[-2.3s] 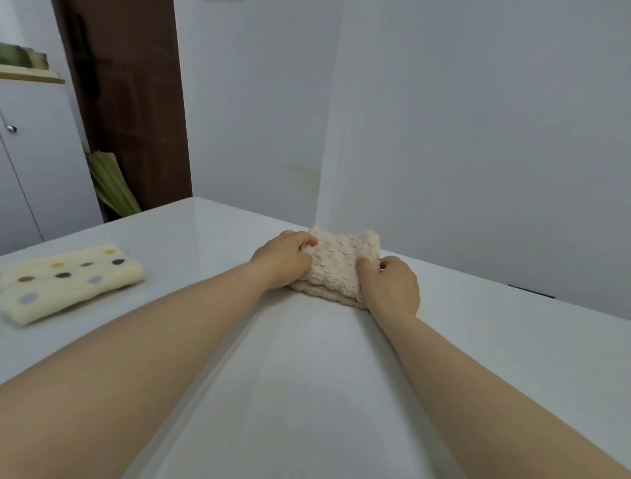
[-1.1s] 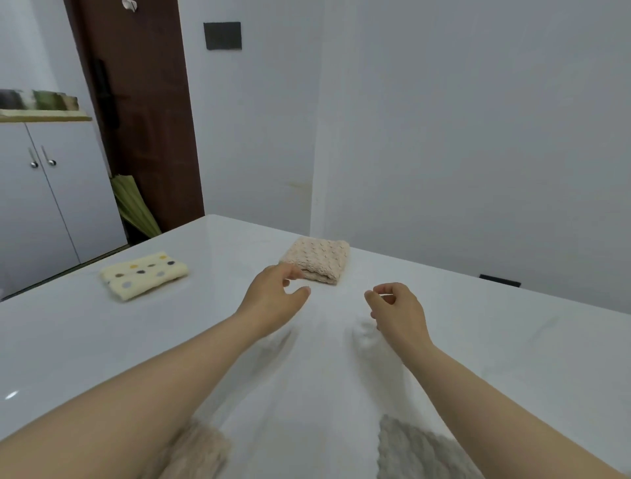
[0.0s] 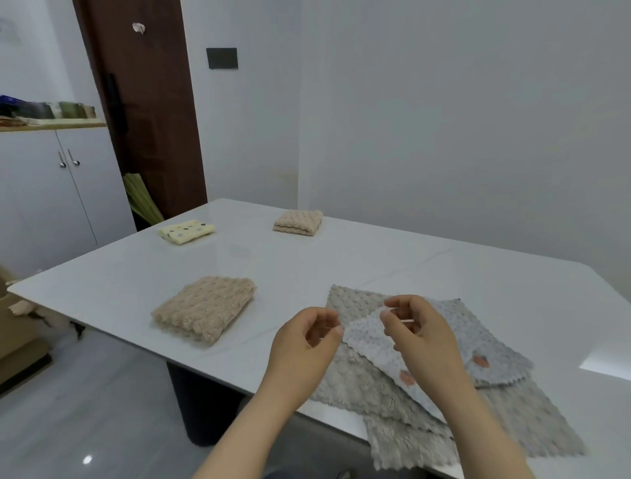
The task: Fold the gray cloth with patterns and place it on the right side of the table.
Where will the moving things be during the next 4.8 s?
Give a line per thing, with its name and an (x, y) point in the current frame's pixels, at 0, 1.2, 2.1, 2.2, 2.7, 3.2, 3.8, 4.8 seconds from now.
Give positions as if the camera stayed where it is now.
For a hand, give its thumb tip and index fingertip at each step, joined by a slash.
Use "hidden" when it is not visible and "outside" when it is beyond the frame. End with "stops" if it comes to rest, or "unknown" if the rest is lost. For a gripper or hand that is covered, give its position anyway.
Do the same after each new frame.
gray dotted cloth with strawberry prints: (461, 348) (461, 348) (453, 327) (453, 329) (453, 322) (417, 326) (333, 321) (305, 336)
left hand: (340, 325)/(342, 314) (369, 379)/(368, 353) (353, 334)/(341, 330) (354, 326)/(334, 321) (358, 311)/(363, 313) (343, 296)/(356, 298) (276, 267)/(289, 268) (251, 256)/(265, 263)
right hand: (383, 308)/(383, 302) (415, 397)/(412, 381) (429, 384)/(425, 392) (428, 386)/(421, 390) (422, 352)/(416, 357) (364, 297)/(351, 285) (352, 308)/(358, 316) (342, 317)/(339, 315)

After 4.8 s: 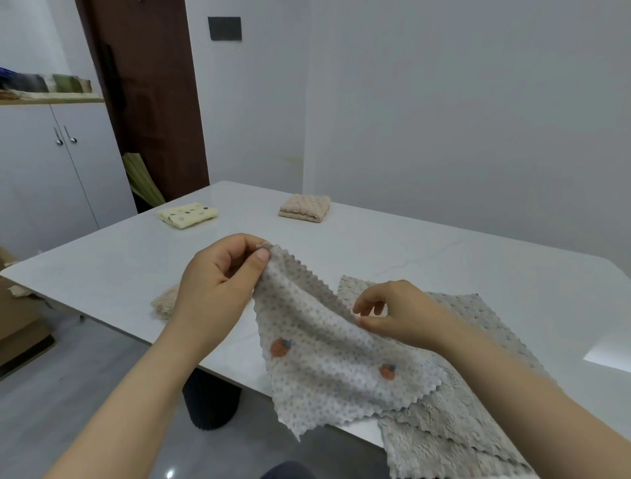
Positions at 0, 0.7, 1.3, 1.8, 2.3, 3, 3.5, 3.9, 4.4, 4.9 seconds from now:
gray dotted cloth with strawberry prints: (335, 356) (325, 356) (331, 325) (329, 336) (330, 333) (314, 344) (309, 357) (309, 357) (308, 360) (291, 343)
left hand: (262, 248)/(277, 256) (249, 251)/(264, 256) (240, 230)/(251, 235) (228, 204)/(234, 224) (276, 236)/(279, 249) (301, 270)/(306, 270) (307, 278)/(314, 283) (309, 283)/(316, 285) (303, 281)/(310, 290) (267, 253)/(275, 261)
right hand: (357, 315)/(354, 312) (337, 307)/(351, 322) (417, 244)/(419, 260) (439, 229)/(435, 223) (391, 264)/(382, 267) (323, 284)/(328, 292) (319, 282)/(318, 290) (318, 281)/(319, 289) (316, 283)/(317, 289) (354, 277)/(353, 281)

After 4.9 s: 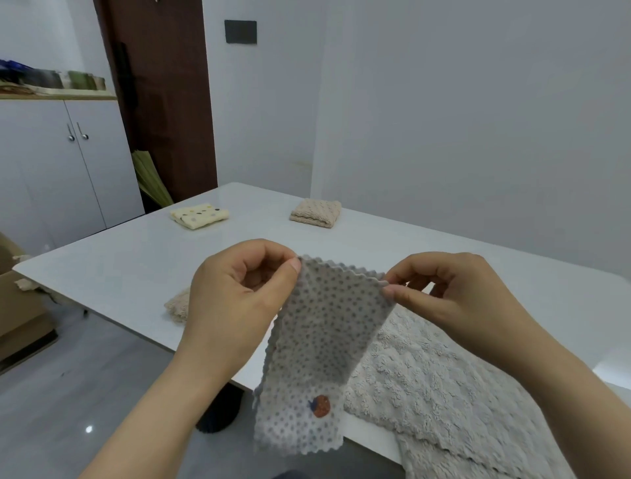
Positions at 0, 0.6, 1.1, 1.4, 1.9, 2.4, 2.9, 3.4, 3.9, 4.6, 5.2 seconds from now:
gray dotted cloth with strawberry prints: (315, 354) (327, 342) (322, 349) (325, 359) (351, 380) (369, 379) (373, 392) (393, 391) (402, 389) (388, 382) (369, 389)
left hand: (295, 261)/(305, 271) (296, 247)/(306, 254) (312, 250)/(322, 257) (334, 262)/(344, 267) (359, 314)/(359, 312) (357, 351)/(342, 336) (354, 385)/(341, 374) (356, 419)/(337, 417) (317, 425)/(313, 422) (293, 404)/(286, 384) (266, 344)/(273, 356)
right hand: (382, 289)/(381, 294) (391, 268)/(381, 263) (379, 279)/(373, 255) (357, 274)/(352, 277) (367, 282)/(364, 291) (375, 284)/(375, 294) (385, 300)/(385, 311) (421, 300)/(420, 309) (449, 299)/(444, 307) (463, 301)/(460, 310) (465, 316)/(465, 329)

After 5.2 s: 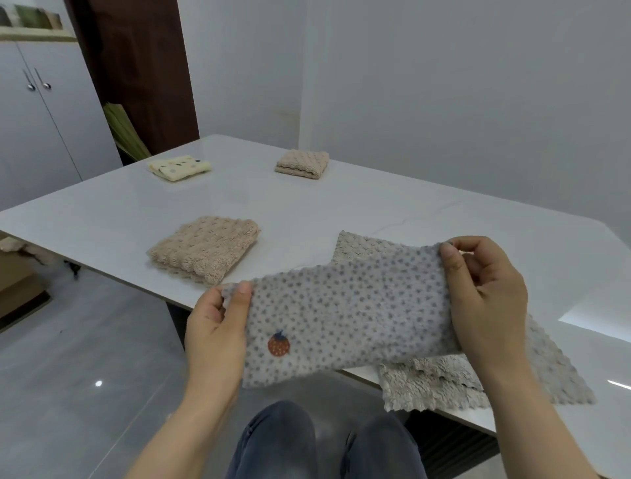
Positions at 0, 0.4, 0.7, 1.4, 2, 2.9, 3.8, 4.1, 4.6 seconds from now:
gray dotted cloth with strawberry prints: (347, 315) (343, 311) (351, 303) (334, 319) (314, 324) (315, 336) (302, 320) (305, 313) (316, 301)
left hand: (246, 279)/(255, 291) (250, 265)/(249, 280) (264, 252)/(260, 267) (321, 271)/(322, 267) (303, 290)/(318, 283) (312, 288)/(325, 296) (280, 282)/(293, 277) (270, 273)/(277, 280) (269, 259)/(279, 256)
right hand: (443, 244)/(442, 255) (442, 253)/(442, 263) (443, 247)/(440, 259) (361, 274)/(358, 276) (337, 290)/(329, 279) (324, 277)/(329, 284) (348, 302)/(354, 309) (350, 298)/(366, 314) (348, 298)/(342, 293)

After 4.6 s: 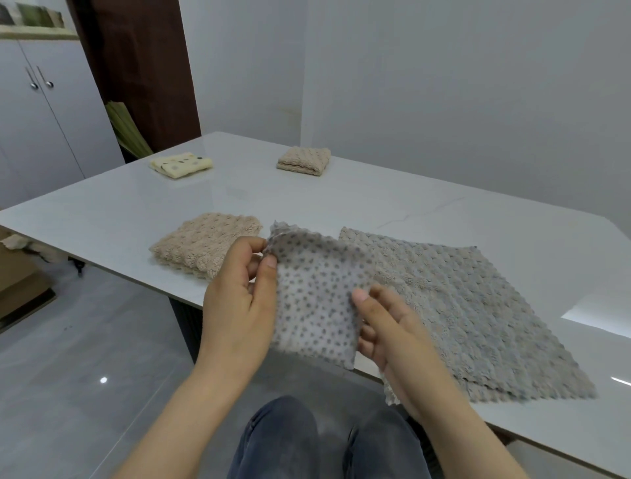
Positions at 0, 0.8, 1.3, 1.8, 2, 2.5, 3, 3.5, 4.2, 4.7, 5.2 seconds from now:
gray dotted cloth with strawberry prints: (317, 295) (387, 308) (517, 315) (589, 315) (603, 305) (629, 288) (623, 291) outside outside outside outside
left hand: (271, 253)/(281, 250) (345, 269)/(338, 243) (493, 296)/(488, 268) (579, 318)/(557, 271) (597, 308)/(574, 264) (618, 289)/(592, 256) (615, 291)/(593, 261) (630, 291)/(605, 263) outside/(611, 277) (594, 299)/(592, 285) (497, 301)/(502, 287)
right hand: (349, 292)/(344, 288) (431, 291)/(429, 329) (562, 294)/(544, 324) (629, 304)/(613, 316) outside/(629, 306) outside outside outside outside outside (538, 305)/(536, 296)

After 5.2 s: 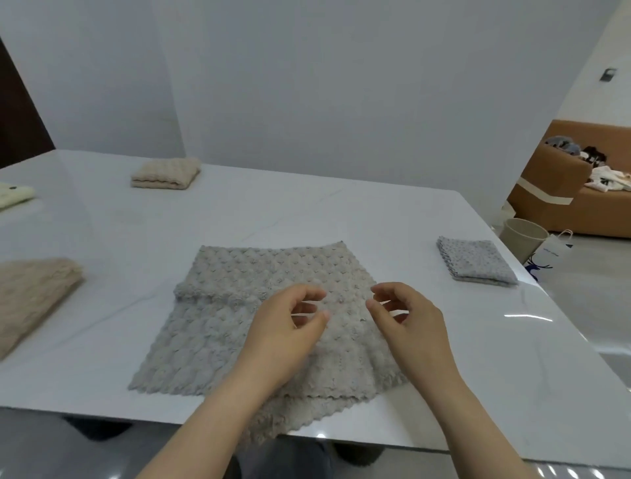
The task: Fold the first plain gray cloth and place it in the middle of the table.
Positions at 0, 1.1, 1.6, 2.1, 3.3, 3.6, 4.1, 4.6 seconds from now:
plain gray textured cloth: (271, 308) (271, 308) (293, 312) (292, 300) (228, 249) (232, 302) (241, 329) (231, 351)
left hand: (326, 307)/(330, 290) (161, 409)/(180, 368) (164, 371)/(169, 378) (152, 347)/(154, 354) outside outside (66, 225)/(77, 230) (92, 254)/(95, 259)
right hand: (371, 299)/(370, 289) (222, 385)/(221, 354) (195, 390)/(195, 370) (297, 358)/(283, 346) (311, 83)/(341, 148) (298, 117)/(326, 165) (279, 206)/(269, 200) (231, 232)/(216, 246)

